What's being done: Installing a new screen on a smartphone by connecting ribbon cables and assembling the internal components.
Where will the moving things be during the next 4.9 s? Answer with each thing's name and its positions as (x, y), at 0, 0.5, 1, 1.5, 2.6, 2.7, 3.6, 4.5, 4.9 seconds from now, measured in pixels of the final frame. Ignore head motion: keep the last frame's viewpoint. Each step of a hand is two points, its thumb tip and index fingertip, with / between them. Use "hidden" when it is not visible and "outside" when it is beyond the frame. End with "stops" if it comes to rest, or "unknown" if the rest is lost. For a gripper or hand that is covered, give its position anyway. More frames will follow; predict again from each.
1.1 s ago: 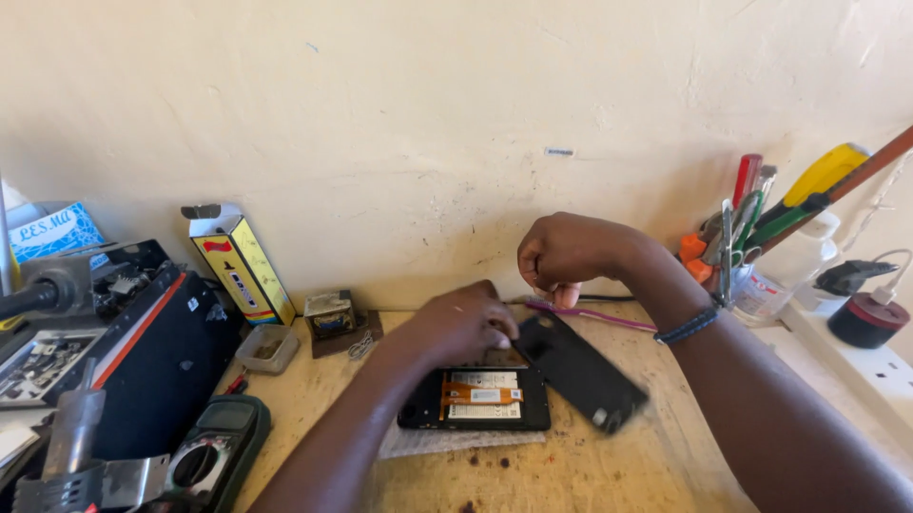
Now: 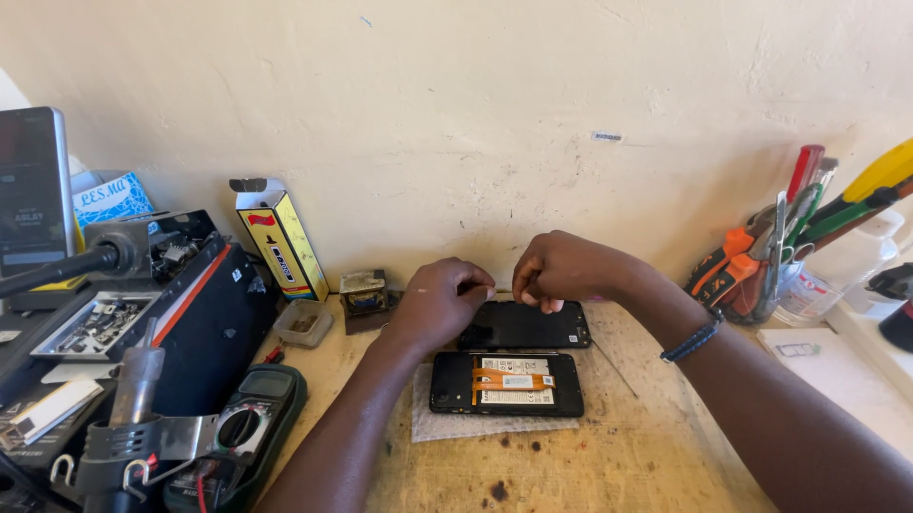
small thin strip of adhesive tape: (502, 291) (512, 301) (521, 300) (521, 292) (516, 295) (515, 296) (525, 303) (527, 290) (515, 296)
left hand: (489, 287)/(494, 283) (503, 306)/(508, 298) (507, 309)/(517, 301) (516, 305)/(523, 294) (503, 299)/(510, 292) (497, 297)/(502, 291) (517, 320)/(523, 315) (527, 298)/(530, 283) (509, 301)/(513, 296)

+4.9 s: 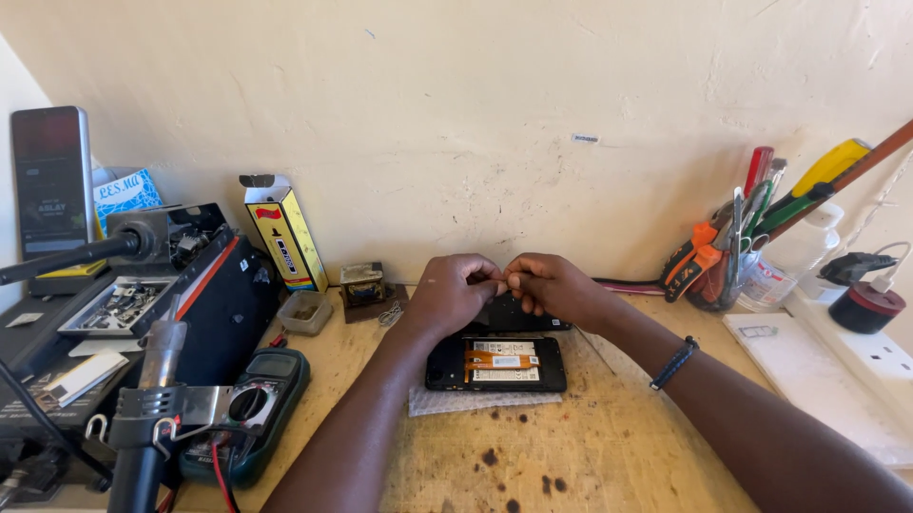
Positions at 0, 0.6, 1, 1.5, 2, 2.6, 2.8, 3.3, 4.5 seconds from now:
right hand: (512, 279)/(506, 287) (513, 281)/(508, 287) (511, 279)/(504, 286) (507, 293)/(500, 291) (509, 267)/(502, 275) (508, 267)/(503, 270) stops

